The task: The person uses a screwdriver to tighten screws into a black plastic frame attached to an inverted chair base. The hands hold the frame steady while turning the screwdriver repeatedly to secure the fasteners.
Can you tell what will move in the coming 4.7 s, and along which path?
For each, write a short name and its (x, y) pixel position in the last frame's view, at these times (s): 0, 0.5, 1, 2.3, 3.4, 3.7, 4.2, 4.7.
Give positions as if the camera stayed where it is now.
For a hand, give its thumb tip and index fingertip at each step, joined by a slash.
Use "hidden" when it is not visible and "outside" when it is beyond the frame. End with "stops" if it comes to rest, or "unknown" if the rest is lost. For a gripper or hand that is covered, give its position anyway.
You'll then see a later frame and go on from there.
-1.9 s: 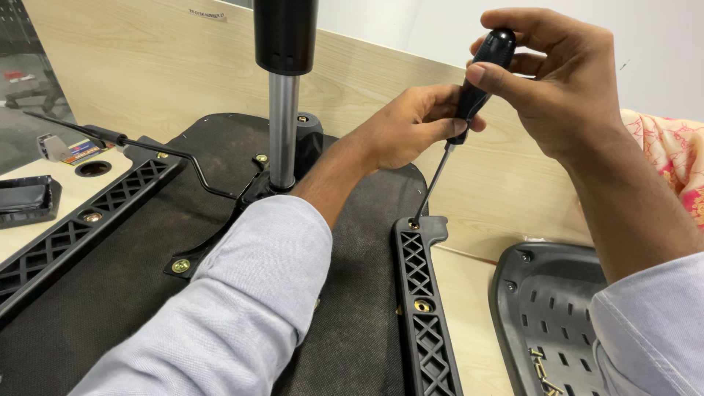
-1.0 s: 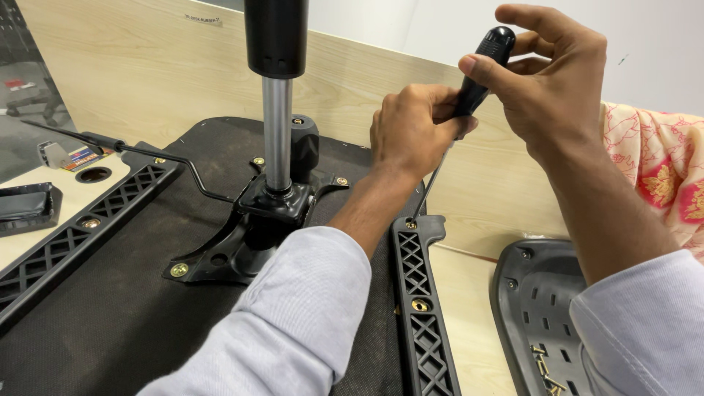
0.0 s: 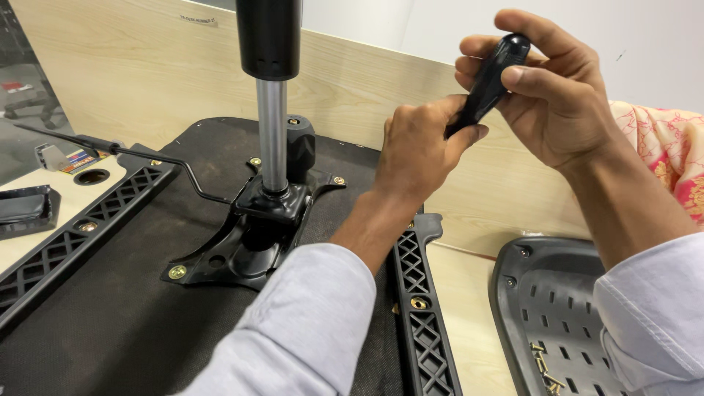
black-handled screwdriver: (461, 121) (461, 129) (477, 133) (478, 138) (484, 141) (484, 142) (477, 137) (487, 142)
left hand: (484, 130)/(474, 114) (467, 227)/(431, 175) (436, 258)/(402, 224) (433, 258)/(409, 206) (460, 248)/(426, 234) (458, 252)/(424, 236) (449, 235)/(415, 235) (454, 237)/(422, 224)
right hand: (507, 76)/(506, 20) (485, 46)/(478, 30) outside/(515, 51) (533, 38)/(541, 81) (537, 45)/(520, 60) (536, 46)/(518, 61) (510, 52)/(497, 84) (533, 82)/(514, 106)

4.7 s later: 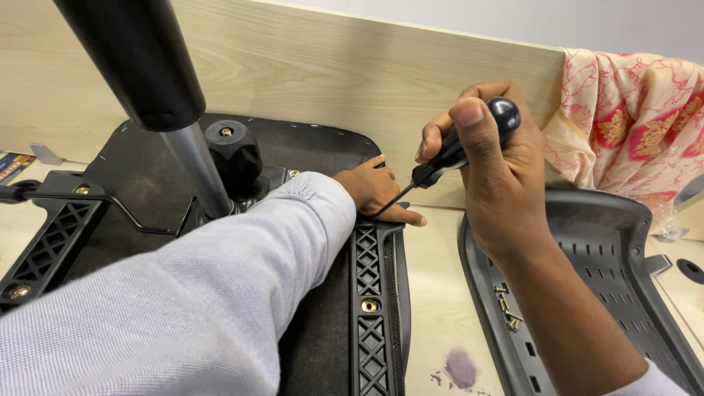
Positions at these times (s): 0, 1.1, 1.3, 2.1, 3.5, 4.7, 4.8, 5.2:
black-handled screwdriver: (431, 171) (422, 158) (425, 154) (410, 148) (403, 149) (401, 142) (402, 136) (395, 135)
left hand: (421, 224)/(391, 205) (407, 226)/(378, 220) (406, 222)/(375, 217) (400, 214)/(369, 211) (402, 210)/(368, 212) (402, 208)/(376, 207) stops
right hand: (475, 106)/(460, 119) (459, 90)/(443, 110) (447, 89)/(457, 91) (415, 110)/(446, 86) (406, 112)/(441, 93) (393, 103)/(432, 82) (395, 96)/(435, 55) (399, 111)/(395, 60)

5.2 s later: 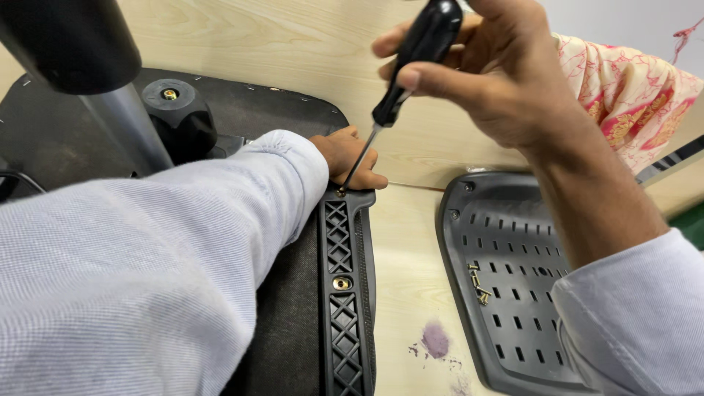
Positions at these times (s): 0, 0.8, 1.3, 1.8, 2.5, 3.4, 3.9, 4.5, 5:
black-handled screwdriver: (393, 101) (382, 110) (372, 97) (380, 91) (362, 74) (370, 60) (370, 15) (375, 66) (385, 51)
left hand: (380, 184)/(355, 178) (378, 182)/(351, 178) (375, 174)/(356, 170) (342, 191)/(351, 163) (346, 136)/(347, 104) (388, 40)/(399, 16) (395, 26)/outside (388, 60)/(403, 45) (406, 71)/(394, 49)
right hand: (399, 73)/(401, 10) outside/(438, 47) (353, 57)/outside (387, 36)/outside outside outside outside outside outside

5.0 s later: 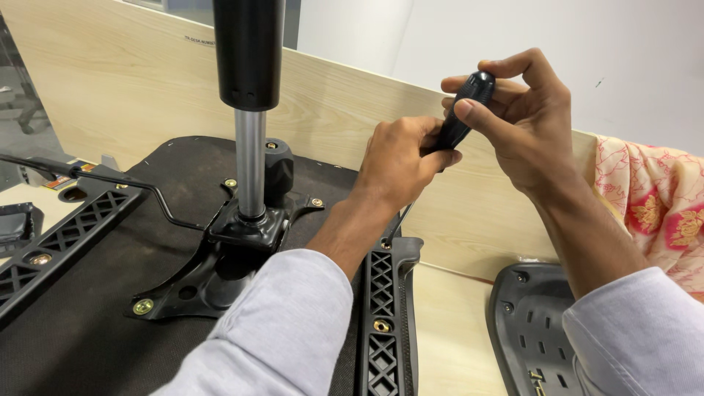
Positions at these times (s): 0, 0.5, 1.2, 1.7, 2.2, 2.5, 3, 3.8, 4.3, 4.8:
black-handled screwdriver: (442, 141) (433, 144) (436, 148) (458, 155) (456, 158) (461, 158) (446, 162) (453, 165) (454, 171) (459, 179)
left hand: (458, 156)/(448, 141) (461, 148)/(450, 151) (457, 161)/(434, 133) (421, 284)/(375, 228) (452, 206)/(436, 148) (421, 203)/(441, 194) (437, 248)/(407, 239) (427, 252)/(399, 250) (422, 254)/(398, 249) (418, 259)/(394, 250)
right hand: (461, 107)/(486, 75) (437, 102)/(461, 68) (461, 118)/(446, 63) (482, 100)/(505, 55) (474, 103)/(494, 75) (479, 102)/(496, 76) (455, 113)/(473, 87) (473, 116)/(484, 93) (477, 121)/(489, 104) (493, 133)/(506, 122)

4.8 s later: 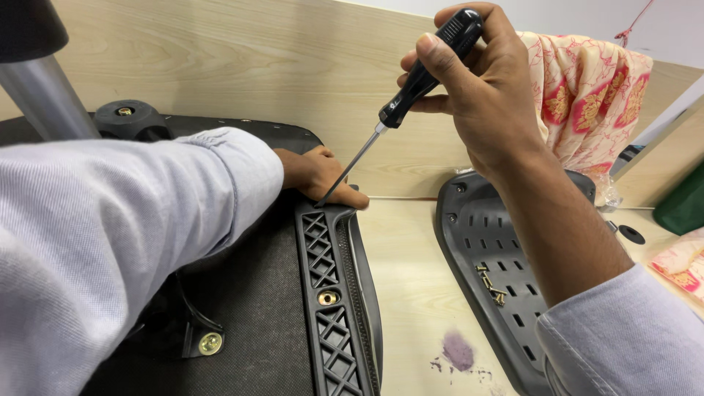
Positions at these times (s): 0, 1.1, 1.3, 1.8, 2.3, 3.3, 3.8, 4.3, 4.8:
black-handled screwdriver: (395, 111) (390, 105) (389, 107) (381, 97) (379, 94) (362, 84) (374, 90) (368, 90) (352, 91)
left hand: (365, 208)/(337, 203) (375, 199)/(344, 200) (373, 198)/(343, 203) (375, 198)/(347, 192) (374, 200)/(345, 194) (372, 197)/(346, 196) (334, 140)/(337, 151) (330, 190)/(332, 171) (329, 188)/(329, 171)
right hand: (426, 43)/(438, 27) (406, 40)/(411, 23) (407, 49)/(420, 6) (394, 40)/outside (378, 19)/outside (372, 14)/outside (386, 14)/outside (373, 4)/outside (345, 9)/outside

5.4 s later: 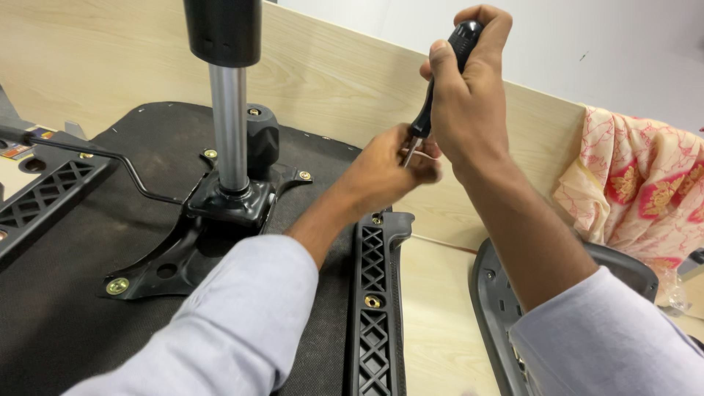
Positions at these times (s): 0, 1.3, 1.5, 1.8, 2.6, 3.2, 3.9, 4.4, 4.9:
black-handled screwdriver: (422, 123) (419, 111) (416, 109) (421, 106) (428, 110) stops
left hand: (435, 173)/(431, 151) (474, 87)/(454, 113) (467, 82)/(453, 105) (475, 80)/(454, 106) (470, 93)/(456, 110) (477, 95)/(468, 112) (478, 95)/(465, 115) (482, 90)/(462, 115) (440, 170)/(441, 135)
right hand: (439, 44)/(461, 20) (434, 38)/(443, 10) (428, 34)/(438, 19) (435, 29)/(446, 33) (465, 40)/(446, 44) (436, 38)/(446, 46) (439, 36)/(449, 53) (446, 36)/(462, 43) outside/(458, 19)

